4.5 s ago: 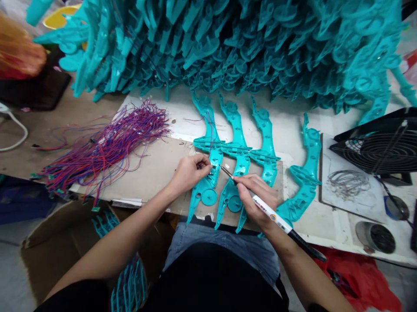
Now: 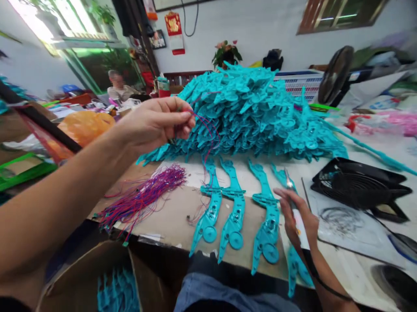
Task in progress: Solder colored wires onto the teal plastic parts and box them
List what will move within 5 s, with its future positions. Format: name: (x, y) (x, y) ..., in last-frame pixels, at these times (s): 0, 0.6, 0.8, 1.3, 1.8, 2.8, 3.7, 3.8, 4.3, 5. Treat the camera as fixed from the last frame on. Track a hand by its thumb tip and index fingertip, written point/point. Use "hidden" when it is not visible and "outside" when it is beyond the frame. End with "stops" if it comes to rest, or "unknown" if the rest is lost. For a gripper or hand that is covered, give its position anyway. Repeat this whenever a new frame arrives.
white soldering iron: (299, 224) (299, 226) (274, 197) (255, 210) (259, 214) (275, 235) (274, 259) (275, 260) (284, 256) (286, 250)
red and purple wire lead: (208, 139) (239, 201) (228, 205) (229, 198) (226, 198) (224, 190) stops
left hand: (191, 116)/(190, 113) (211, 200)/(213, 201) (222, 224)/(221, 226) (229, 209)/(228, 213) (234, 217)/(237, 218) (229, 217)/(228, 219) (227, 218)/(226, 219) stops
right hand: (279, 199)/(280, 188) (265, 216)/(265, 200) (249, 187)/(244, 181) (238, 203)/(238, 194) (237, 210)/(238, 199) (250, 218)/(246, 208) (248, 238)/(244, 231) (248, 238)/(244, 231) (257, 234)/(251, 227) (258, 229)/(252, 224)

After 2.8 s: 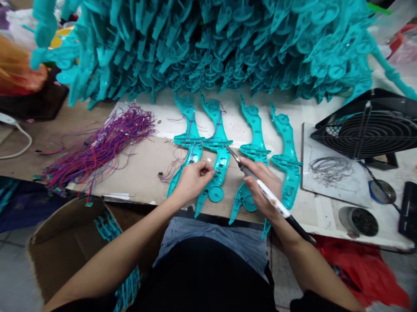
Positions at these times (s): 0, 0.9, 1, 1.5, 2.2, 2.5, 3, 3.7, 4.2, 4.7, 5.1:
white soldering iron: (270, 196) (263, 220) (264, 221) (277, 219) (280, 212) (279, 212) (278, 207) (272, 206) (274, 208) (295, 200) (289, 205)
left hand: (214, 171)/(213, 173) (212, 172)/(211, 173) (211, 172)/(211, 173) (211, 172)/(210, 174) (211, 174)/(211, 175) (211, 173)/(211, 175) (218, 164)/(217, 165) stops
right hand: (240, 175)/(236, 163) (235, 195)/(230, 190) (235, 195)/(230, 190) (245, 192)/(239, 186) (248, 186)/(242, 182) (247, 187)/(241, 183) (249, 183)/(243, 179) (244, 184)/(238, 181) (245, 184)/(240, 180) (268, 175)/(263, 165) (264, 180)/(260, 169)

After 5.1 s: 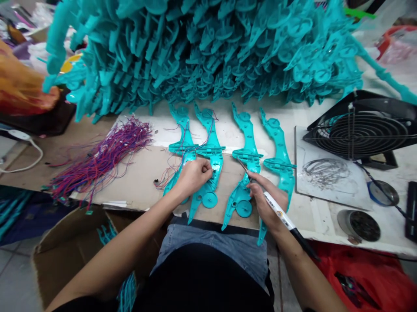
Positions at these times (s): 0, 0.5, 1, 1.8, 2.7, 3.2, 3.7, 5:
white soldering iron: (276, 208) (279, 212) (279, 214) (277, 204) (233, 192) (225, 177) (225, 177) (242, 188)
teal plastic bow-shaped part: (214, 153) (214, 153) (215, 154) (185, 149) (180, 139) (172, 145) stops
red and purple wire lead: (205, 143) (164, 161) stops
left hand: (210, 171)/(211, 173) (189, 154)/(184, 148) (221, 180)/(210, 161) (175, 185)/(173, 160) (181, 182)/(186, 154) (77, 148)/(81, 140) (83, 143)/(93, 142) outside
right hand: (252, 183)/(248, 173) (256, 184)/(252, 173) (256, 188)/(253, 176) (254, 179)/(254, 168) (218, 180)/(217, 163) (211, 180)/(214, 159) (212, 176)/(214, 159) (218, 169)/(222, 152)

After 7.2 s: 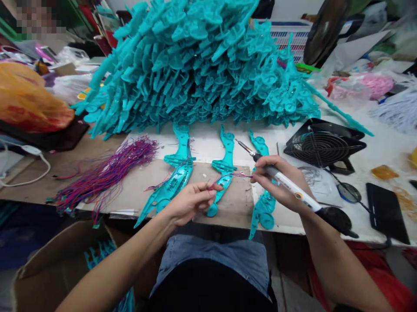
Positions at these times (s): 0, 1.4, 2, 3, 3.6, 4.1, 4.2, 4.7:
white soldering iron: (291, 185) (249, 199) (274, 233) (268, 240) (272, 237) (272, 227) (262, 216) (243, 196)
red and purple wire lead: (236, 175) (229, 163) (226, 163) stops
right hand: (254, 175)/(255, 165) (231, 188)/(232, 179) (248, 213)/(243, 206) (245, 218)/(238, 210) (246, 214)/(240, 208) (247, 206)/(242, 198) (240, 198)/(236, 189) (227, 185)/(223, 176)

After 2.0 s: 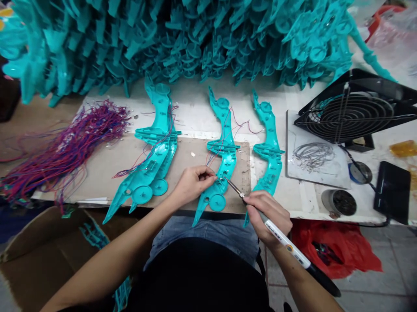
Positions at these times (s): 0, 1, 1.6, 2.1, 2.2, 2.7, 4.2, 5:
white soldering iron: (281, 238) (272, 244) (278, 241) (280, 230) (268, 215) (242, 185) (264, 205) (356, 238)
red and purple wire lead: (222, 139) (223, 137) (223, 136) (223, 134) (223, 135) (221, 135) (229, 136) (240, 143)
round tin of dark flux: (340, 202) (340, 202) (340, 202) (340, 202) (340, 202) (340, 202) (340, 202) (342, 211)
left hand: (217, 177)/(216, 179) (217, 177)/(216, 179) (217, 177)/(216, 178) (217, 177)/(215, 179) (217, 177)/(216, 179) (219, 171)/(218, 170) (232, 183)/(229, 184) (235, 183)/(227, 182)
right hand: (248, 206)/(243, 200) (244, 211)/(236, 204) (245, 206)/(238, 202) (247, 197)/(242, 190) (239, 187)/(235, 177) (223, 169)/(218, 157) (237, 183)/(241, 168) (333, 211)/(379, 217)

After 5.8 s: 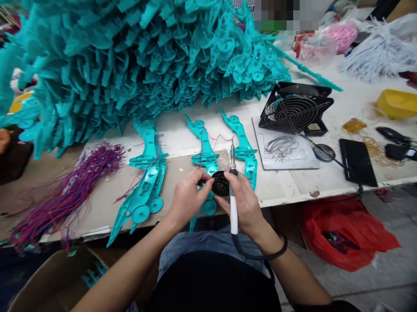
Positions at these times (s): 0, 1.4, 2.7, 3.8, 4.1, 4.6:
white soldering iron: (233, 206) (253, 226) (252, 219) (248, 214) (247, 217) (254, 214)
round tin of dark flux: (221, 184) (297, 175) stops
left hand: (211, 179)/(211, 182) (204, 179)/(199, 183) (203, 179)/(201, 182) (207, 175)/(206, 178) stops
right hand: (218, 194)/(225, 170) (229, 203)/(220, 199) (230, 198)/(222, 192) (227, 195)/(221, 190) (226, 196)/(220, 191) (232, 192)/(225, 187)

